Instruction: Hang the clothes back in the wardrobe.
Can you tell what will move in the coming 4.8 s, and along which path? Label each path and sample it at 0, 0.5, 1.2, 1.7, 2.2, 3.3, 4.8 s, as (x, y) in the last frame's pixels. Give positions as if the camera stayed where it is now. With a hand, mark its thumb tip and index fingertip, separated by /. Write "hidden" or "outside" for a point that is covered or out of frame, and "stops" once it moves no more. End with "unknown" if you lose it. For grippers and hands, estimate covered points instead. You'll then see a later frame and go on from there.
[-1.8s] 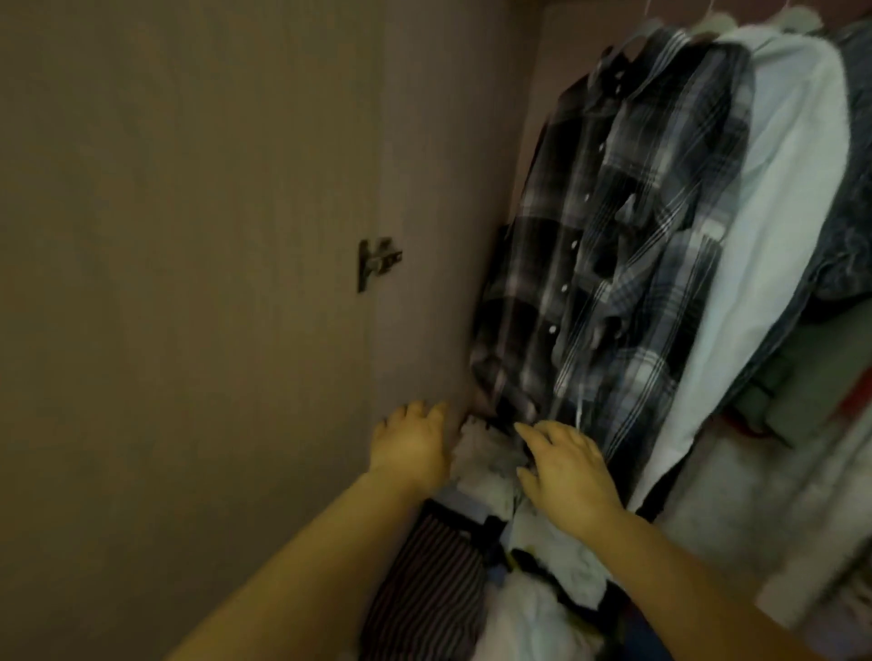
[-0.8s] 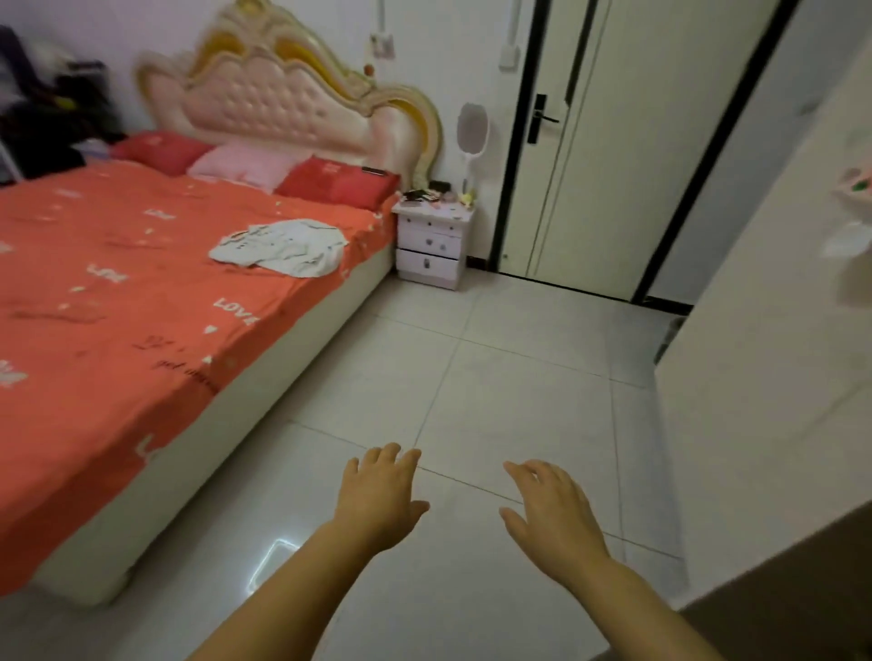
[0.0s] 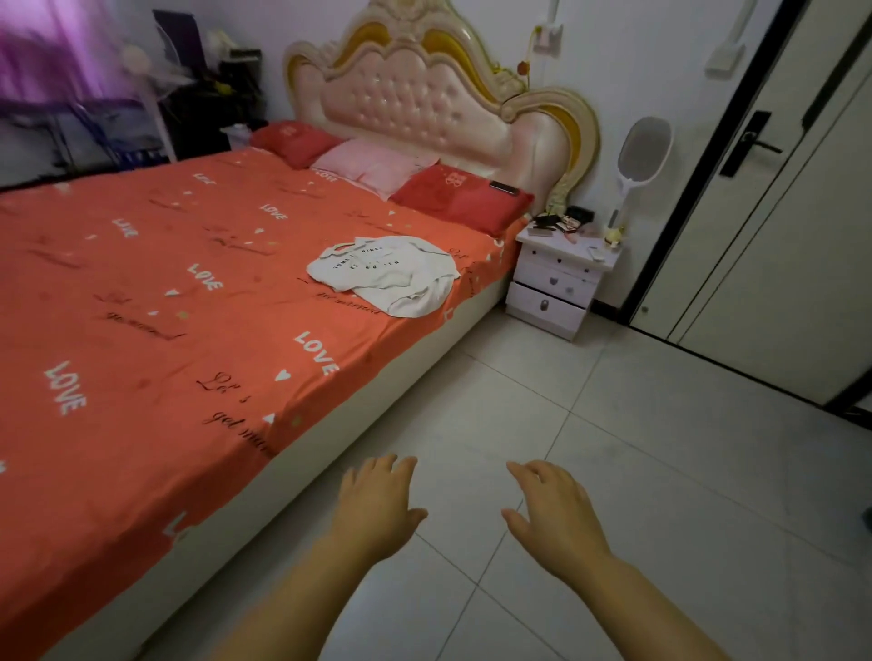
white lettered shirt on a hanger: (387, 273) (387, 273) (387, 273) (387, 273) (387, 273) (374, 273) (430, 359)
left hand: (429, 501)/(414, 446) (434, 340)/(417, 315) (413, 236)/(399, 224) (402, 217)/(387, 210) (368, 216)/(353, 213) (340, 228)/(328, 223) (493, 191)/(490, 173)
right hand: (498, 497)/(507, 450) (475, 331)/(475, 310) (442, 231)/(437, 221) (417, 210)/(410, 203) (379, 208)/(372, 205) (351, 232)/(339, 226) (415, 212)/(429, 165)

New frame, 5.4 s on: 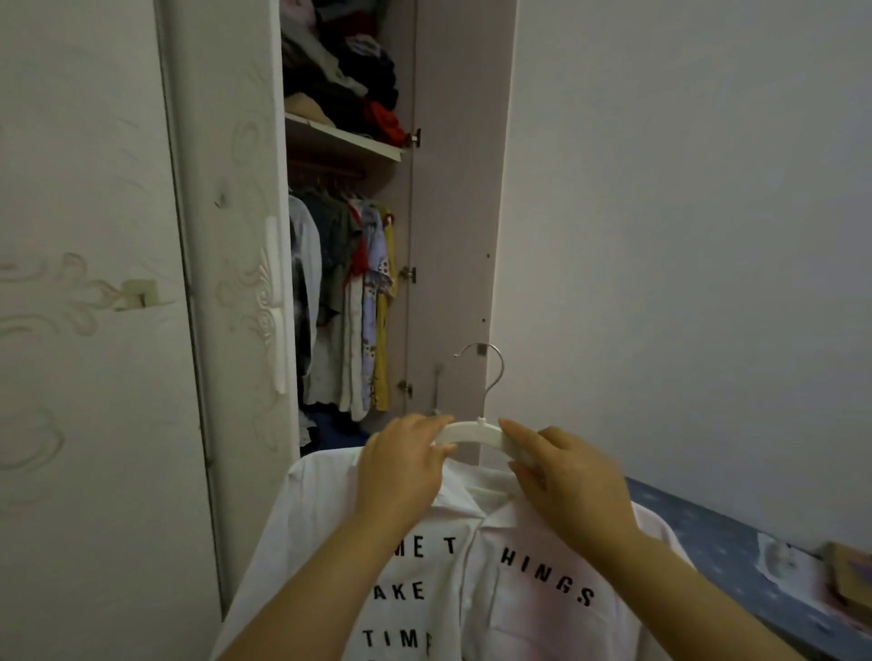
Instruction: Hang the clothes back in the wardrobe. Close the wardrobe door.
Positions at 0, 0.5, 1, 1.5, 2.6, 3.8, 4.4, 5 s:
white lettered shirt on a hanger: (470, 579) (443, 438) (401, 369) (324, 319) (226, 220) (244, 260) stops
white wardrobe door with gold swirls: (238, 313) (238, 313) (238, 313) (238, 313) (238, 313) (238, 313) (238, 313) (256, 196)
left hand: (453, 436)/(453, 408) (417, 355)/(417, 345) (377, 302)/(376, 294) (312, 266)/(309, 258) (213, 192)/(199, 175) (244, 271)/(231, 256) (308, 280)/(297, 259) (304, 246)/(276, 218)
right hand: (517, 474)/(507, 432) (459, 366)/(450, 346) (410, 312)/(404, 297) (339, 273)/(331, 255) (233, 164)/(228, 157) (273, 267)/(260, 256) (329, 291)/(320, 272) (327, 235)/(321, 207)

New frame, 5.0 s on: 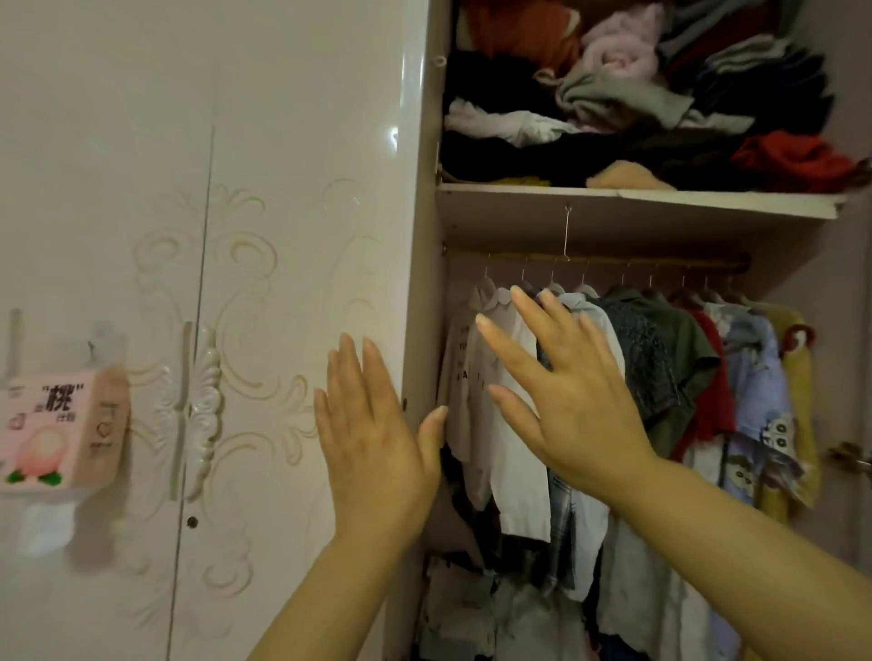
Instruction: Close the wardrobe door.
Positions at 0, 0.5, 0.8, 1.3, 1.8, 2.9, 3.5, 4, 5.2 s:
white wardrobe door with gold swirls: (411, 300) (466, 261) (498, 303) (516, 322) (506, 345) (509, 361) hidden hidden (571, 331)
white wardrobe door with gold swirls: outside outside outside outside outside outside outside outside (824, 342)
left hand: (441, 402)/(367, 338) (526, 426)/(452, 347) (587, 466)/(544, 407) (658, 461)/(612, 403) (625, 444)/(595, 410) (615, 426)/(609, 405) outside outside (713, 352)/(710, 331)
right hand: (491, 379)/(485, 311) (413, 297)/(389, 227) (510, 306)/(490, 252) (595, 343)/(579, 307) (617, 384)/(611, 360) (634, 392)/(630, 371) outside outside (715, 427)/(715, 400)

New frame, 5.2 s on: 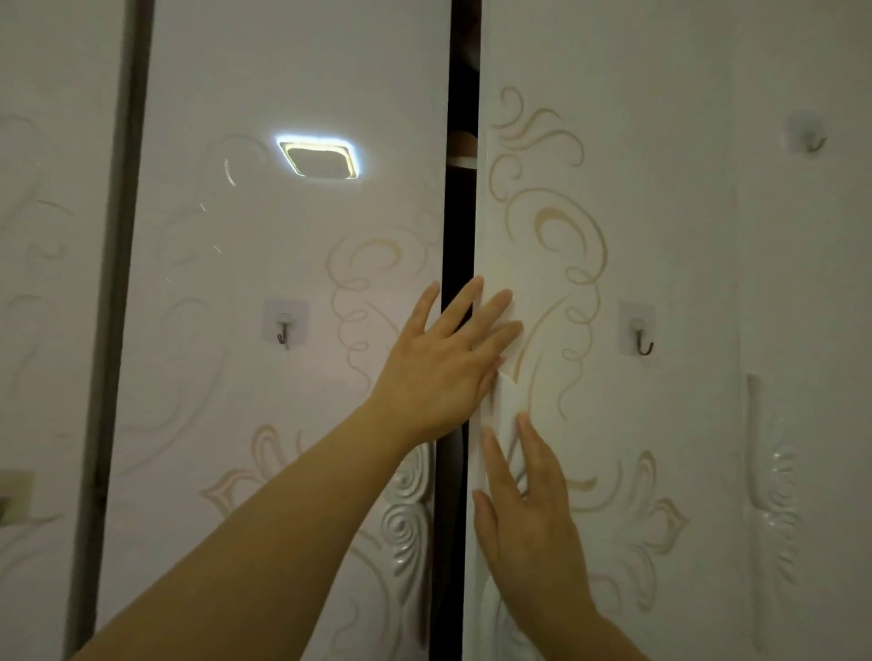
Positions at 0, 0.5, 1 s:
white wardrobe door with gold swirls: (279, 327) (281, 350) (290, 359)
white wardrobe door with gold swirls: (606, 327) (529, 350) (525, 353)
left hand: (491, 353)/(499, 323) (445, 377)/(453, 347) (438, 378)/(444, 351)
right hand: (485, 471)/(495, 426) (442, 432)/(461, 403) (441, 441)/(461, 408)

